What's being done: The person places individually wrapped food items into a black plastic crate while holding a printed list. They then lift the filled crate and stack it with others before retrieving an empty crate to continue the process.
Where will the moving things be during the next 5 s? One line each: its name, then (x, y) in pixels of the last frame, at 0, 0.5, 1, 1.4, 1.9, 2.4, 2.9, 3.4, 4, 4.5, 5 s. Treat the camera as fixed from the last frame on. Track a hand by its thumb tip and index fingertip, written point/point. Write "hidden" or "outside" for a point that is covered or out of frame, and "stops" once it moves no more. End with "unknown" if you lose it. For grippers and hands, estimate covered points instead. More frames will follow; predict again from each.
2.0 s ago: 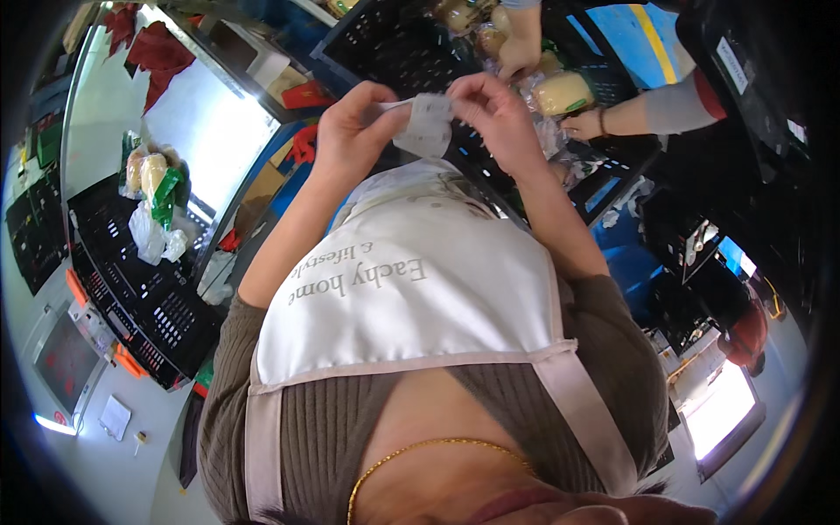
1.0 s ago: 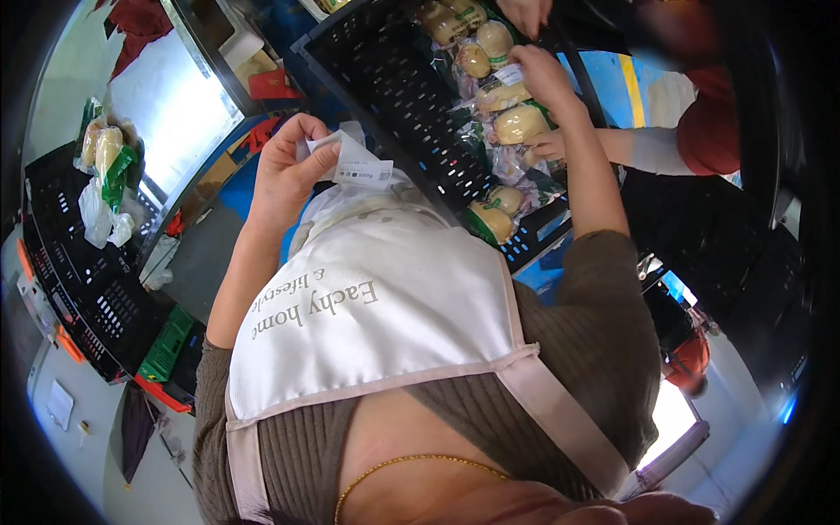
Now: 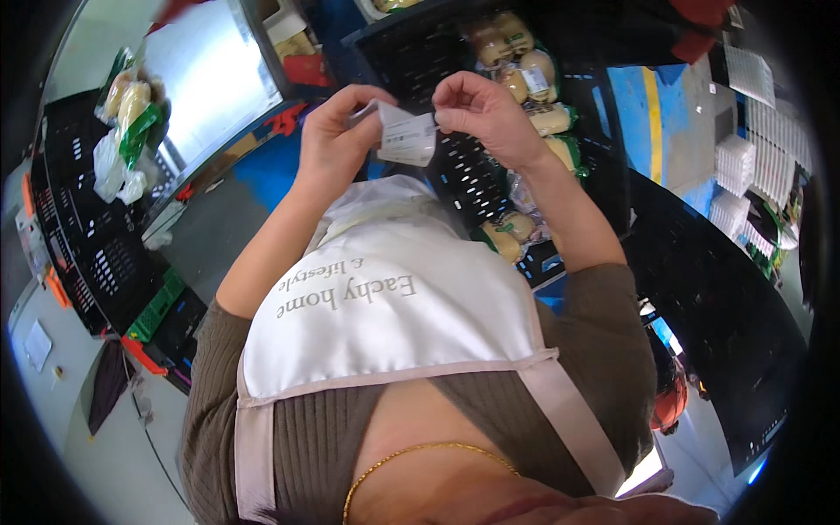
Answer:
strip of white printed labels: (404, 135) (407, 117) (386, 132) (401, 131) (406, 137) (414, 168) (409, 160) (422, 196) (412, 218) (409, 200) (417, 188)
white sticker label: hidden hidden hidden hidden hidden hidden hidden (473, 210) (502, 226) (506, 236) (513, 251)
left hand: (383, 117)/(390, 105) (380, 108)/(376, 103) (374, 130)/(370, 124) (392, 113)/(397, 101) (422, 145)/(412, 140) (405, 161)/(395, 154) (400, 141)/(409, 121) (415, 187)/(411, 180) (393, 205)/(404, 197) (392, 191)/(398, 183) (410, 166)/(411, 164)
right hand: (441, 121)/(429, 98) (495, 43)/(491, 41) (493, 32)/(493, 17) (424, 156)/(420, 133) (573, 172)/(570, 162) (551, 148)/(549, 140) (510, 179)/(511, 172) (470, 214)/(475, 204) (510, 226)/(516, 223) (490, 219)/(500, 205) (444, 200)/(450, 190)

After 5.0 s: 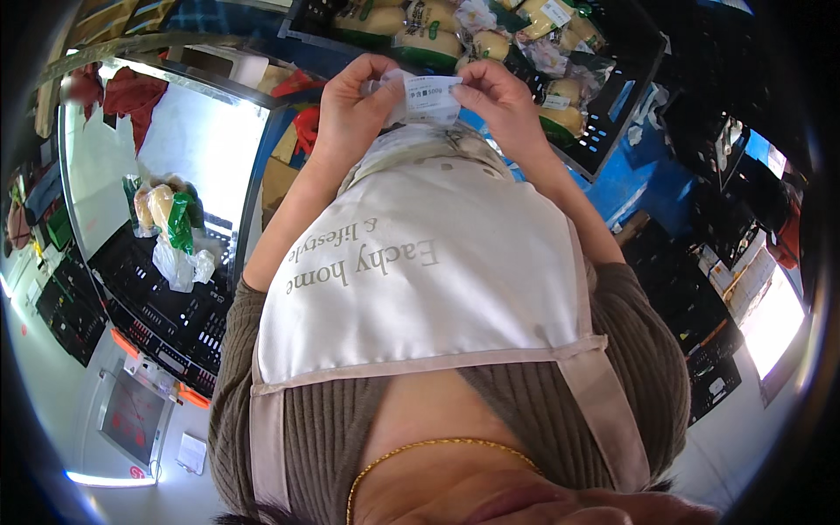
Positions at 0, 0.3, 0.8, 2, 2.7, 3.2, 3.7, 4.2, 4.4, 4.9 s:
strip of white printed labels: (423, 97) (394, 110) (402, 119) (335, 120) (303, 113) (321, 112) (419, 109) (378, 99) (383, 97) (381, 70)
white sticker label: hidden (507, 59) (485, 57) hidden hidden (490, 58) stops
left hand: (399, 82)/(399, 80) (379, 95)/(370, 91) (387, 109)/(391, 98) (306, 115)/(305, 109) (299, 126)/(288, 125) (297, 115)/(290, 95) (389, 90)/(374, 91) (359, 106)/(347, 105) (359, 104)/(349, 105) (363, 81)/(347, 77)
right hand: (456, 93)/(456, 81) (517, 63)/(518, 62) (488, 64)/(510, 58) (433, 33)/(449, 17) (383, 4)/outside (329, 75)/(318, 65) (520, 49)/(524, 43) (534, 55)/(558, 45) (526, 67)/(557, 65) (541, 80)/(562, 75)

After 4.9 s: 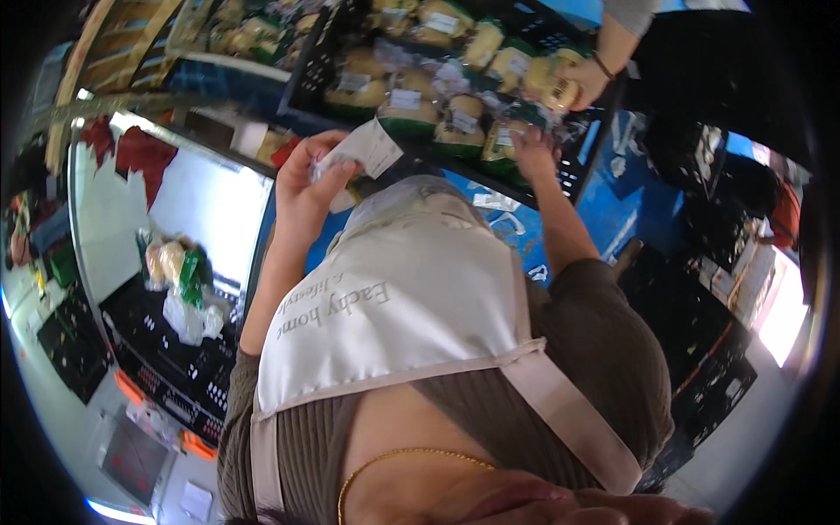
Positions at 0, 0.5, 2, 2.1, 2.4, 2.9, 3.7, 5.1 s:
strip of white printed labels: (364, 150) (345, 164) (420, 137) (414, 137) (429, 130) (419, 122) (407, 133) (397, 153)
white sticker label: hidden hidden hidden hidden hidden (551, 76) (536, 67) (536, 67)
left hand: (350, 160)/(336, 157) (320, 153)/(317, 139) (398, 139)/(399, 121) (400, 133)/(398, 113) (405, 118)/(400, 112) (407, 126)/(393, 118) (383, 127)/(370, 118) (385, 155)/(378, 153)
right hand: (515, 133)/(534, 125) (383, 153)/(373, 125) (562, 93)/(549, 77) (551, 94)/(539, 76) (461, 127)/(454, 111) (538, 61)/(533, 62) (498, 132)/(493, 119) (489, 30)/(487, 33)

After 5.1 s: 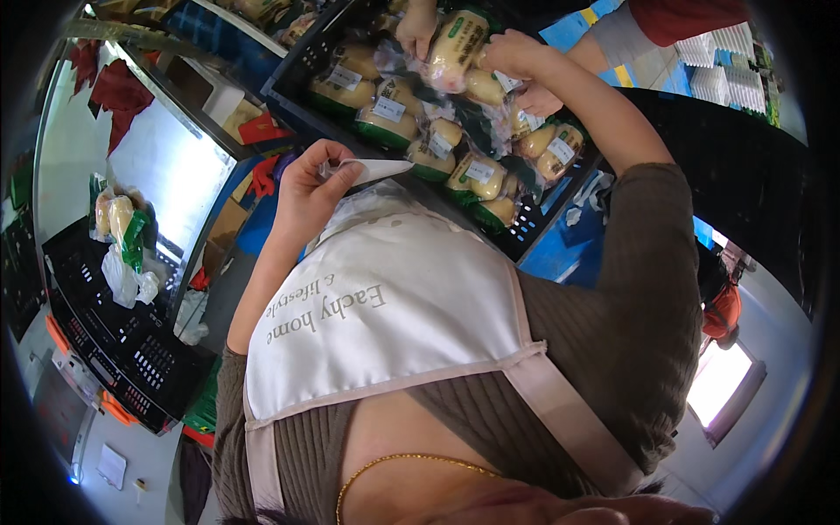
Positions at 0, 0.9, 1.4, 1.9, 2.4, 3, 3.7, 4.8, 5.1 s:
strip of white printed labels: (371, 171) (362, 148) (342, 157) (344, 162) (332, 168) (338, 173) (332, 170) (307, 179) (299, 178)
left hand: (358, 170)/(352, 166) (339, 137)/(335, 125) (328, 149)/(323, 146) (335, 157)/(325, 158) (326, 165)/(314, 165) (328, 165)/(325, 155) (315, 164)/(315, 154) (299, 178)/(285, 180) (298, 183)/(281, 183)
right hand: (497, 66)/(493, 68) (400, 138)/(391, 125) (370, 142)/(363, 132) (447, 37)/(445, 36) (465, 52)/(467, 54) (499, 64)/(498, 59) (404, 121)/(396, 99) (442, 7)/(433, 2) outside

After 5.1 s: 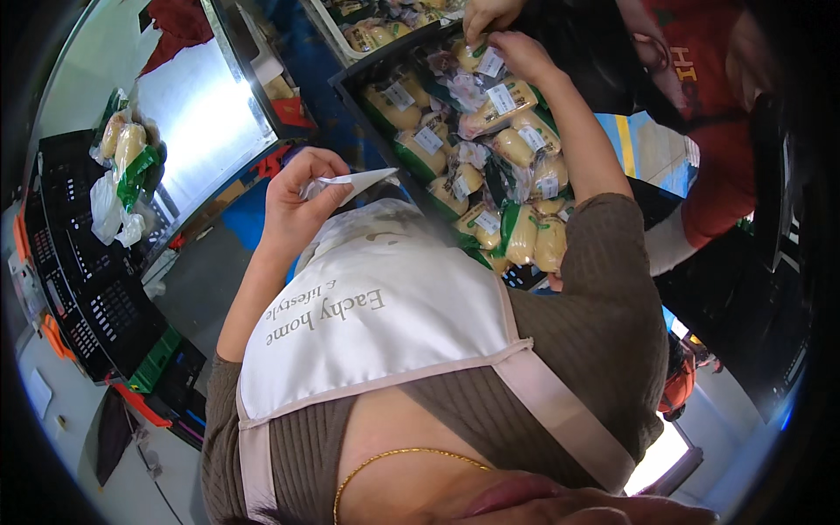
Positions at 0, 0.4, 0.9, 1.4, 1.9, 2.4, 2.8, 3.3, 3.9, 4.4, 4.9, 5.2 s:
strip of white printed labels: (353, 182) (368, 193) (381, 185) (391, 216) (357, 216) (382, 216) (381, 220) (385, 221) (366, 212) (366, 218) (379, 214) (308, 198)
white sticker label: hidden hidden hidden (513, 207) (539, 211) (575, 231) (518, 242) (515, 248) (517, 261) stops
white sticker label: hidden hidden hidden hidden hidden hidden hidden hidden hidden hidden (411, 192) (519, 224)
left hand: (349, 187)/(334, 181) (347, 172)/(352, 156) (364, 154)/(359, 150) (389, 198)/(379, 191) (351, 195)/(359, 177) (376, 190)/(378, 182) (375, 195)/(376, 188) (371, 193)/(375, 178) (357, 192)/(365, 184) (338, 211)/(361, 195) (356, 195)/(368, 186) (303, 164)/(313, 157)
right hand: (500, 52)/(492, 45) (489, 34)/(487, 28) (411, 160)/(407, 146) (527, 194)/(526, 186) (546, 218)/(545, 210) (576, 246)/(577, 234) (519, 246)/(527, 245) (516, 245)/(532, 238) (388, 219)/(390, 209) (395, 218)/(400, 211) (432, 206)/(437, 200) (537, 240)/(541, 233)

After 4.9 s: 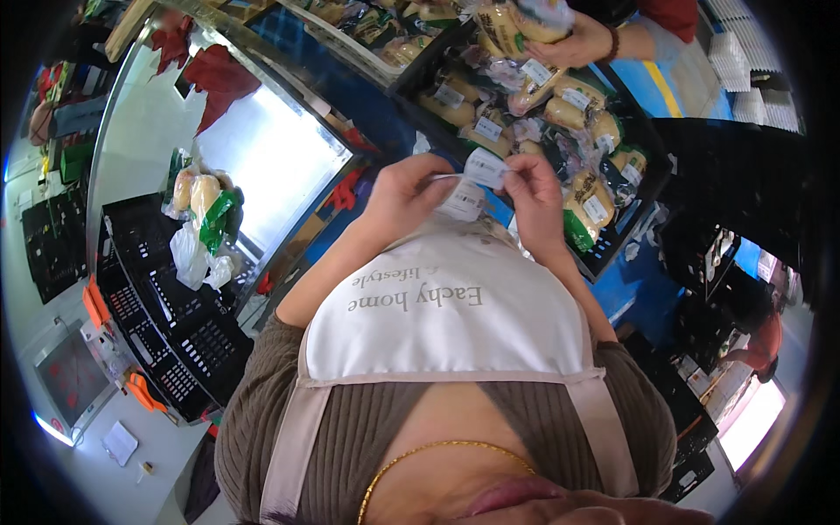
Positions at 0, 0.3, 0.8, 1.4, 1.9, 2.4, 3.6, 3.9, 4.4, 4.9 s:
strip of white printed labels: (462, 194) (393, 193) (419, 195) (434, 198) (457, 193) (439, 192) (422, 173) (428, 177) (430, 173) (422, 177)
white sticker label: (486, 168) (591, 174) (569, 172) (564, 176) stops
white sticker label: hidden hidden hidden hidden hidden hidden (517, 117) (472, 115) (472, 116) hidden
left hand: (437, 181)/(445, 171) (381, 165)/(390, 155) (409, 164)/(419, 159) (419, 187)/(428, 174) (438, 183)/(440, 172) (420, 187)/(414, 179) (393, 174)/(381, 179) (399, 177)/(385, 181) (399, 172)/(391, 173) (389, 185)/(380, 182)
right hand: (507, 176)/(510, 168) (610, 183)/(611, 176) (580, 181)/(582, 177) (574, 176)/(587, 165) (482, 186)/(483, 174) (527, 151)/(540, 149) (529, 124)/(529, 120) (485, 116)/(488, 114) (478, 109)/(488, 98) (460, 135)/(461, 120)

